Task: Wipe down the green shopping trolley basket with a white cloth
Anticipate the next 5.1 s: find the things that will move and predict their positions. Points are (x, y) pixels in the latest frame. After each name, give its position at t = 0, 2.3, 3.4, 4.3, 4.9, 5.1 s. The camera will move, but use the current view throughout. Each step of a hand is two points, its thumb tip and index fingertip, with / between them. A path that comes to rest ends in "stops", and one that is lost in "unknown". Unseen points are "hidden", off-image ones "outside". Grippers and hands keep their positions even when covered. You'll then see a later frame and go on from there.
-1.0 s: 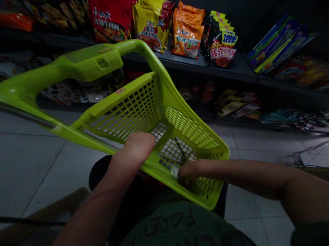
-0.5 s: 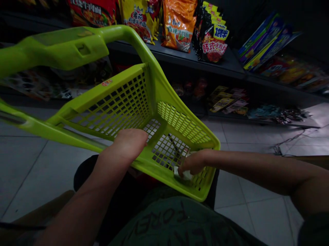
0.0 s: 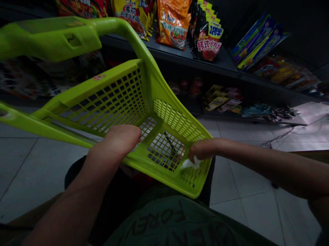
green shopping trolley: hidden (146, 125) (149, 124) (151, 125) (158, 134) (167, 139)
white cloth: (191, 163) hidden (179, 148) (170, 138) (163, 129) (173, 124)

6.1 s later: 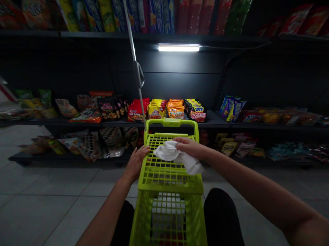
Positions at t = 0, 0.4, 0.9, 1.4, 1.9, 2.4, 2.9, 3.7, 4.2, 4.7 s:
green shopping trolley: (170, 186) (179, 184) (180, 165) (178, 161) stops
white cloth: (177, 155) (211, 144) (200, 127) (194, 121) (182, 120) (181, 124) (171, 130) (172, 133) (185, 133) (183, 135)
left hand: (148, 159)/(151, 151) (158, 137)/(157, 136) (162, 127)/(156, 118) (161, 139)/(164, 129) (157, 141)/(161, 132) (158, 141)/(162, 132) (159, 140)/(161, 132) (159, 141)/(160, 129) (157, 142)/(160, 130) (155, 142)/(159, 133)
right hand: (178, 149)/(173, 147) (217, 139)/(217, 134) (203, 124)/(204, 119) (197, 117)/(196, 117) (183, 119)/(179, 116) (180, 124)/(177, 125) (171, 135)/(169, 133) (167, 138)/(165, 136) (185, 137)/(183, 135) (186, 138)/(183, 134)

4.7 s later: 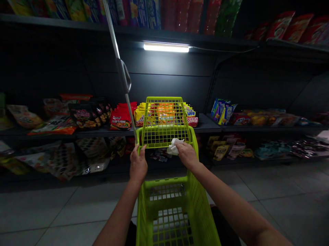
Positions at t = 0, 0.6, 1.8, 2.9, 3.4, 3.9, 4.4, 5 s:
green shopping trolley: (168, 182) (166, 183) (163, 173) (165, 172) (164, 174) (166, 179) (165, 180) (166, 182)
white cloth: (175, 146) (180, 146) (159, 111) (150, 104) (173, 108) (175, 114) (171, 123) (180, 132)
left hand: (141, 157)/(145, 146) (139, 159)/(145, 148) (147, 157)/(153, 145) (151, 157)/(156, 145) (150, 157)/(154, 145) (151, 158)/(155, 146) stops
right hand: (178, 150)/(174, 145) (185, 141)/(181, 138) (152, 116)/(148, 112) (146, 107)/(139, 103) (176, 113)/(171, 108) (175, 123)/(171, 118) (170, 130)/(166, 128) (179, 137)/(175, 135)

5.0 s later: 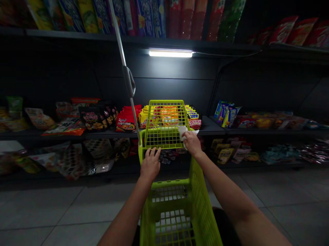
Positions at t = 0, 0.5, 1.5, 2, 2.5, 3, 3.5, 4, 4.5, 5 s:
green shopping trolley: (171, 184) (170, 185) (173, 187) (173, 186) (178, 202) (180, 212) (176, 207) (178, 203) stops
white cloth: (185, 135) (186, 138) (196, 135) (195, 139) (199, 153) (191, 162) (171, 148) (190, 147) (189, 148) (165, 143)
left hand: (157, 161)/(161, 148) (157, 161)/(161, 149) (158, 162)/(162, 150) (162, 164)/(161, 149) (159, 199)/(156, 197) (169, 221)/(173, 222) (170, 217)/(172, 222) (168, 213)/(172, 216) stops
right hand: (183, 140)/(180, 138) (188, 147)/(184, 145) (196, 135)/(195, 130) (193, 131)/(193, 129) (205, 161)/(201, 155) (190, 170)/(183, 165) (164, 151)/(158, 146) (183, 149)/(179, 144) (189, 151)/(186, 149) (162, 150)/(157, 145)

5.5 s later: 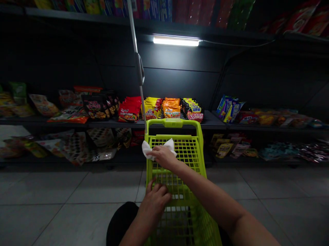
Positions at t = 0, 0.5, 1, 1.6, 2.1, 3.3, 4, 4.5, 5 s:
white cloth: (158, 149) (174, 140) (177, 150) (167, 144) (163, 143) (195, 147) (194, 143) (197, 144) (193, 148)
right hand: (155, 154)/(148, 152) (173, 148)/(169, 144) (170, 144)/(171, 141) (160, 146)/(157, 143) (156, 148)/(151, 144) (181, 146)/(179, 143) (191, 145)/(188, 144) (195, 145)/(192, 143) (186, 150)/(183, 147)

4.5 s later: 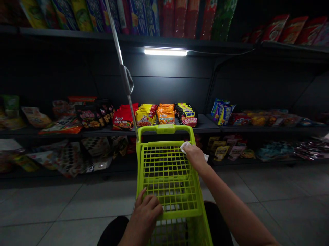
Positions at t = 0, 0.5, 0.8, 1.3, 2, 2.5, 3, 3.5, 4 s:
green shopping trolley: (168, 195) (169, 198) (169, 201) (169, 202) (170, 203) (169, 204) stops
white cloth: (190, 150) (186, 154) (167, 164) (159, 157) (155, 172) (156, 159) (157, 162) (160, 162) (164, 165)
left hand: (155, 209)/(160, 212) (159, 209)/(163, 212) (158, 210)/(163, 213) (157, 212)/(163, 212) (160, 211)/(163, 211) (158, 213)/(161, 216) (158, 215)/(161, 217) (156, 216)/(160, 218) (156, 218)/(161, 219)
right hand: (188, 150)/(185, 149) (179, 156)/(176, 153) (165, 170)/(159, 168) (154, 162)/(150, 159) (148, 175)/(145, 174) (151, 162)/(147, 161) (150, 171)/(147, 169) (154, 168)/(151, 167) (158, 171)/(155, 169)

